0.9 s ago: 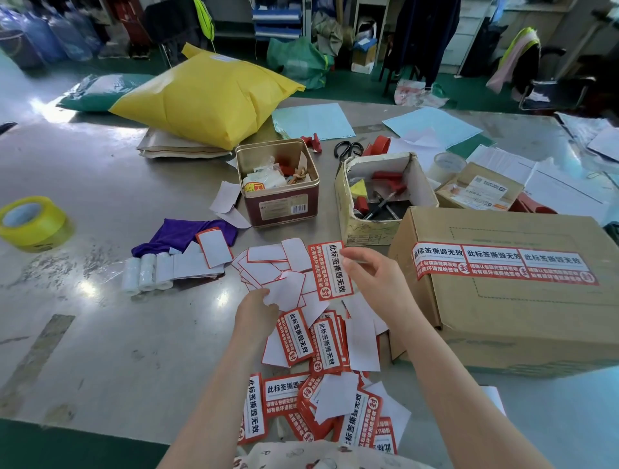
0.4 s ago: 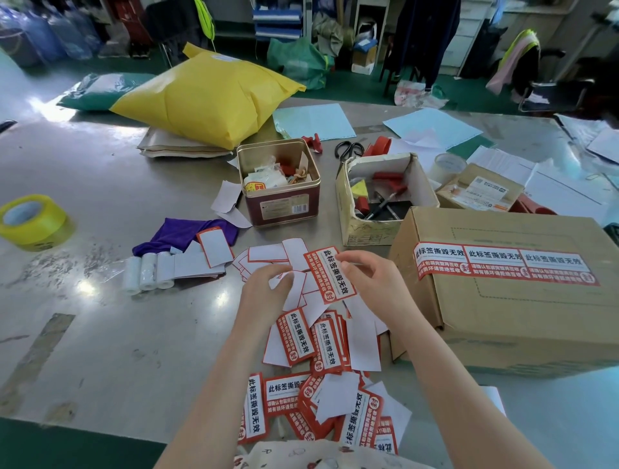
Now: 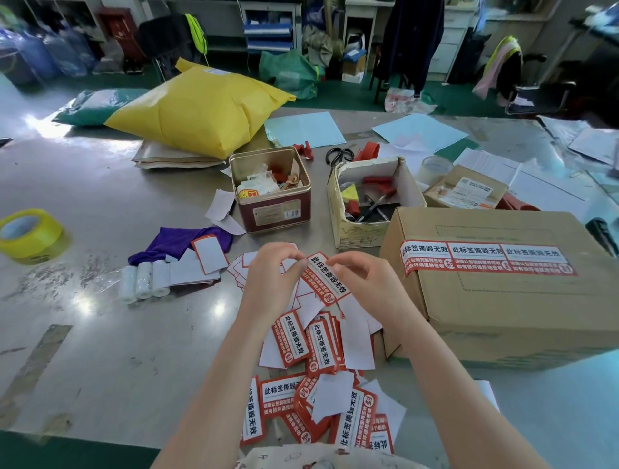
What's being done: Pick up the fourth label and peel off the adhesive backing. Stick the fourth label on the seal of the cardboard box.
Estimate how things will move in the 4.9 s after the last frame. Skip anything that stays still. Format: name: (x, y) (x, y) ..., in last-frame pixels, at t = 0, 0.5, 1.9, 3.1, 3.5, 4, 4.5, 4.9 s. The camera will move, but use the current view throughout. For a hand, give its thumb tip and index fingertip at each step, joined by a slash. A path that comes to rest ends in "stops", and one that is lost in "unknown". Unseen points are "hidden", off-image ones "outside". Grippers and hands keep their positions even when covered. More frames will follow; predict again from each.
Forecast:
red and white seal label: (324, 278) (405, 238) (616, 247) (595, 262) stops
left hand: (306, 256)/(304, 255) (376, 228)/(374, 225) (593, 233)/(566, 245) (574, 261)/(557, 242) (574, 263)/(556, 243) (572, 265)/(553, 246) (587, 282)/(589, 273) (605, 283)/(601, 273)
right hand: (334, 262)/(324, 256) (442, 230)/(437, 219) outside outside outside outside outside outside/(614, 280)

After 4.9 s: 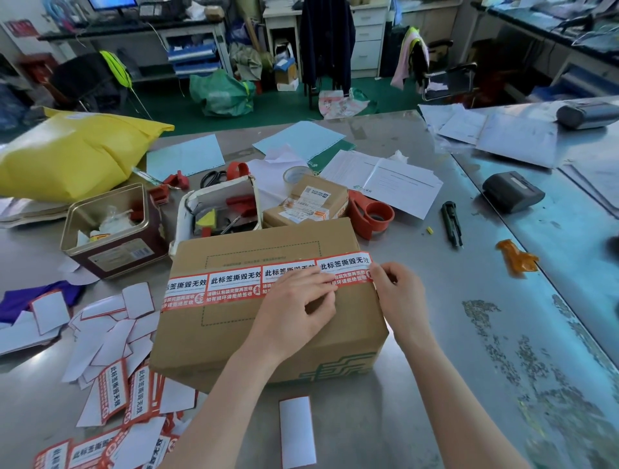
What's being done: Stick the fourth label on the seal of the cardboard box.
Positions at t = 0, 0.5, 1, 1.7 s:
left hand: (332, 293)/(340, 281) (349, 275)/(361, 255) (320, 268)/(331, 264) (285, 259)/(292, 251)
right hand: (374, 262)/(369, 282) (370, 262)/(363, 279) (387, 262)/(376, 253) (360, 274)/(349, 262)

